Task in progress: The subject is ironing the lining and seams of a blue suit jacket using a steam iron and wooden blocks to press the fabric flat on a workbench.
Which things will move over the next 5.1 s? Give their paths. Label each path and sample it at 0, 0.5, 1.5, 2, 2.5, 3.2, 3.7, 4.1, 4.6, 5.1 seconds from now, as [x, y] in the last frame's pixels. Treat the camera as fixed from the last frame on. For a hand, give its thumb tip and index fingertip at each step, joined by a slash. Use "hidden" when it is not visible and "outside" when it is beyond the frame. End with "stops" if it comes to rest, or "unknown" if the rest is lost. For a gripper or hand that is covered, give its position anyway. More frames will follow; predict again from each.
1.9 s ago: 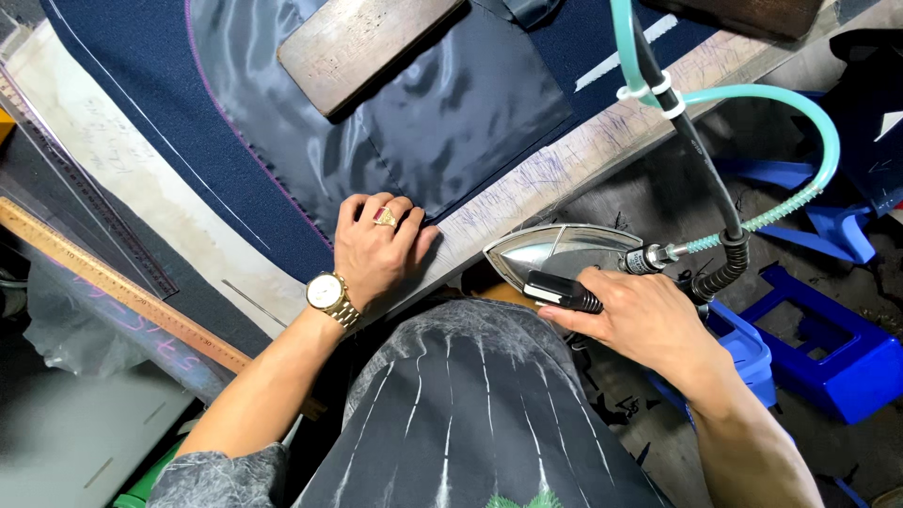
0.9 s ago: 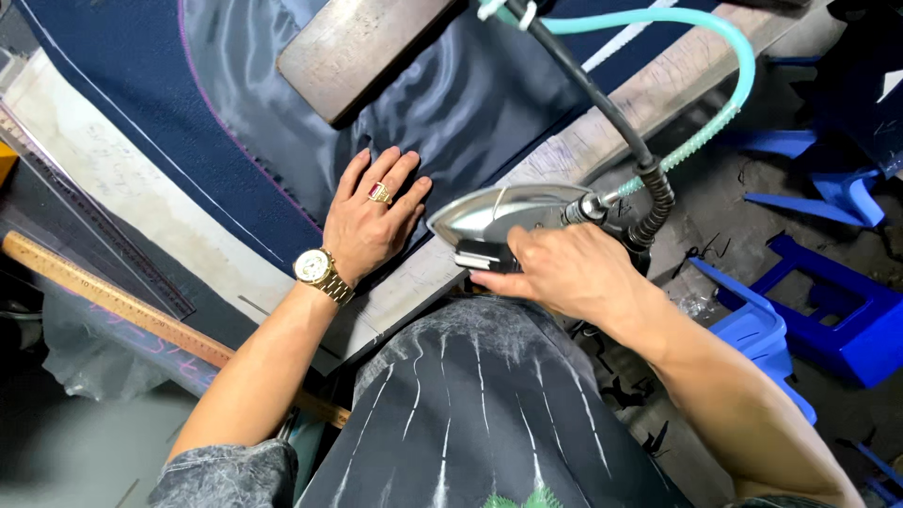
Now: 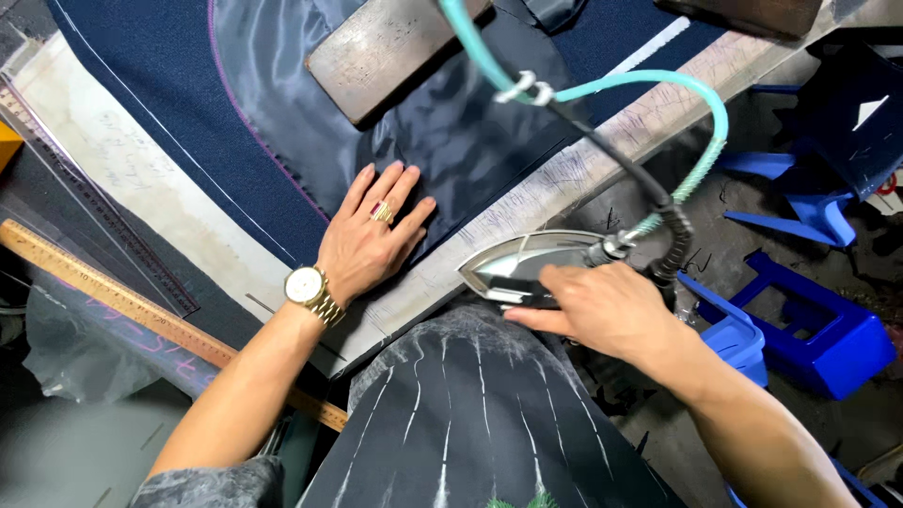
steam iron with black handle: [543, 271] [504, 250] [472, 267] [525, 264] [558, 271] [545, 213] [635, 242] [636, 217] [650, 196] [649, 206]
left hand: [425, 225]/[433, 199] [407, 251]/[419, 223] [456, 165]/[481, 177] [488, 158]/[493, 153] [468, 179]/[478, 162] [434, 226]/[437, 196] [427, 244]/[441, 233] [453, 231]/[446, 221] [451, 211]/[457, 210] [463, 205]/[461, 212]
right hand: [510, 323]/[558, 301] [468, 318]/[517, 291] [437, 337]/[491, 305] [489, 322]/[553, 303] [531, 327]/[574, 305] [529, 271]/[577, 247] [681, 274]/[618, 268] [640, 272]/[670, 241] [659, 257]/[692, 216] [659, 264]/[686, 222]

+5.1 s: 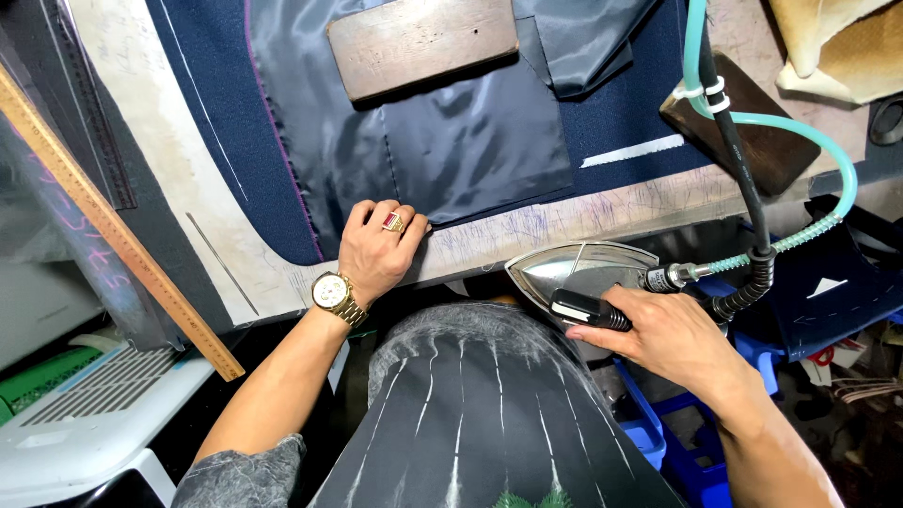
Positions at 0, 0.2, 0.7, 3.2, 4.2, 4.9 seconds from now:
steam iron with black handle: [590, 285] [584, 291] [546, 289] [460, 253] [545, 278] [511, 284]
left hand: [422, 214]/[419, 220] [428, 217]/[419, 221] [408, 201]/[417, 188] [512, 148]/[529, 181] [339, 260]/[357, 244] [347, 266]/[359, 244]
right hand: [576, 340]/[616, 313] [568, 346]/[614, 325] [528, 331]/[555, 310] [417, 305]/[478, 300] [525, 317]/[545, 303] [479, 333]/[529, 320]

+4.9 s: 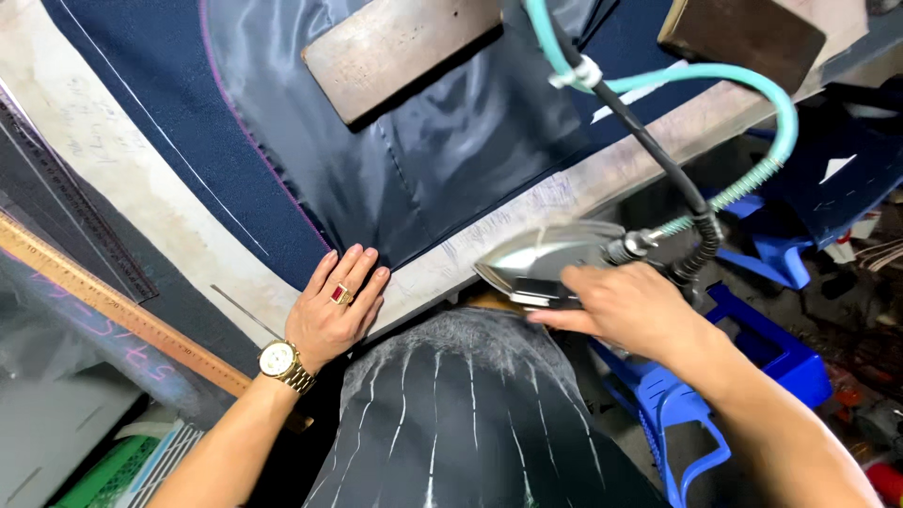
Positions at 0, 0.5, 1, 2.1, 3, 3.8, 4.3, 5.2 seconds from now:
steam iron with black handle: [557, 265] [584, 174] [693, 263] outside hidden hidden hidden hidden
long brown wooden pressing block: [401, 49] [401, 49] [401, 49] [313, 70] [190, 296] stops
left hand: [383, 293]/[390, 268] [385, 294]/[397, 269] [422, 289]/[423, 268] [373, 136]/[288, 112] [376, 284]/[339, 268] [406, 281]/[382, 258] [436, 268]/[417, 239] [440, 232]/[429, 226]
right hand: [539, 322]/[583, 295] [554, 235]/[601, 219] [691, 272]/[703, 250] unknown

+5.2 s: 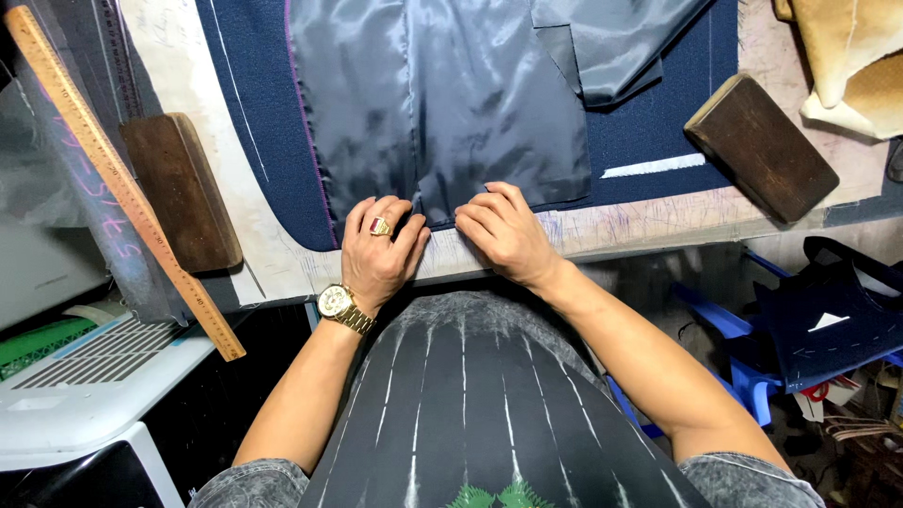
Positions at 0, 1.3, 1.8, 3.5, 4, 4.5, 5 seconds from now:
steam iron with black handle: hidden hidden hidden hidden hidden [820, 145] [513, 270]
left hand: [429, 226]/[422, 216] [422, 219]/[420, 211] [433, 218]/[428, 218] [447, 195]/[468, 170] [454, 203]/[473, 180] [452, 199]/[471, 177] [447, 198]/[466, 178]
right hand: [462, 222]/[456, 219] [460, 218]/[458, 216] [457, 222]/[455, 218] outside unknown

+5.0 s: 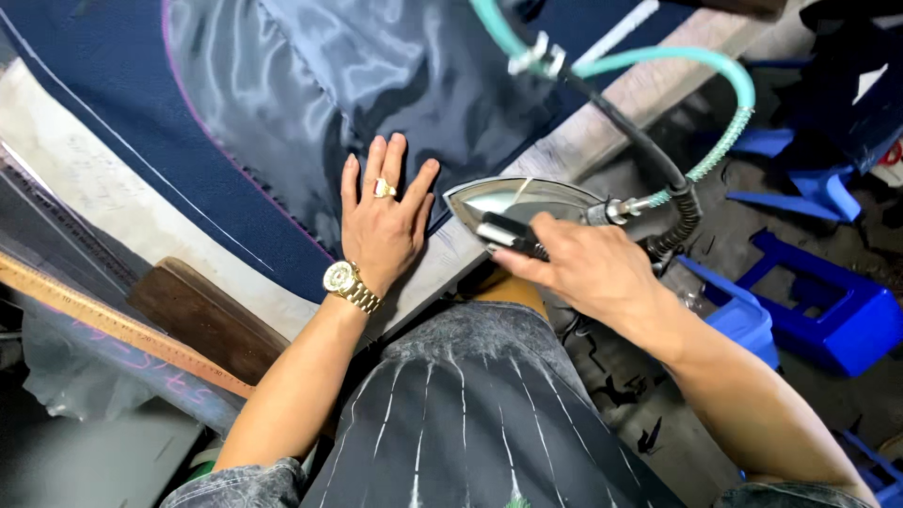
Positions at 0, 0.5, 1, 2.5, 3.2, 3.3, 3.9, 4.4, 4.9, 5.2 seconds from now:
steam iron with black handle: [529, 223] [531, 266] [549, 271] [486, 252] [560, 191] [554, 195] [553, 236] [533, 235] [848, 89] hidden
left hand: [430, 192]/[437, 162] [417, 185]/[425, 165] [414, 180]/[423, 162] [400, 243]/[402, 205] [400, 242]/[405, 205] [400, 243]/[405, 204] [438, 174]/[450, 165] [448, 137]/[472, 123] [493, 160]/[511, 129] [510, 140]/[506, 131]
right hand: [510, 265]/[543, 246] [512, 272]/[553, 271] [521, 290]/[565, 276] [449, 303]/[503, 279] [520, 212]/[566, 211] [512, 239]/[561, 223] [547, 282]/[583, 258] [507, 297]/[560, 264] [746, 169]/[756, 145] outside

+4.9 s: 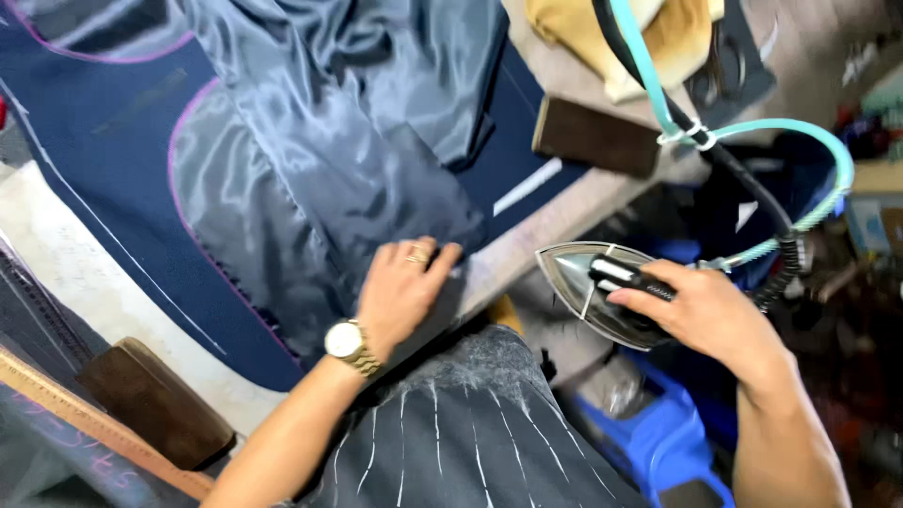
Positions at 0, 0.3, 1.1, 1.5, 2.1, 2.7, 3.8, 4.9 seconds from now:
steam iron with black handle: [610, 291] outside outside stops
dark brown wooden pressing block: [597, 137] [597, 137] [597, 137] [634, 97] [626, 46] stops
navy suit jacket with satin lining: [303, 176] [303, 176] [303, 176] [298, 154] [311, 138] [299, 141] [344, 173] [344, 173]
left hand: [433, 274]/[449, 251] [448, 258]/[446, 251] [443, 194]/[441, 182] [443, 88]/[437, 87] [291, 28]/[276, 4] [191, 156]/[164, 113] [464, 236]/[470, 219] [472, 243]/[472, 228]
right hand: [617, 301]/[626, 282] [697, 30]/[713, 16] outside [540, 113]/[551, 73] [356, 185]/[339, 164] [399, 177]/[389, 163] [534, 183]/[530, 176] [519, 218]/[510, 212]

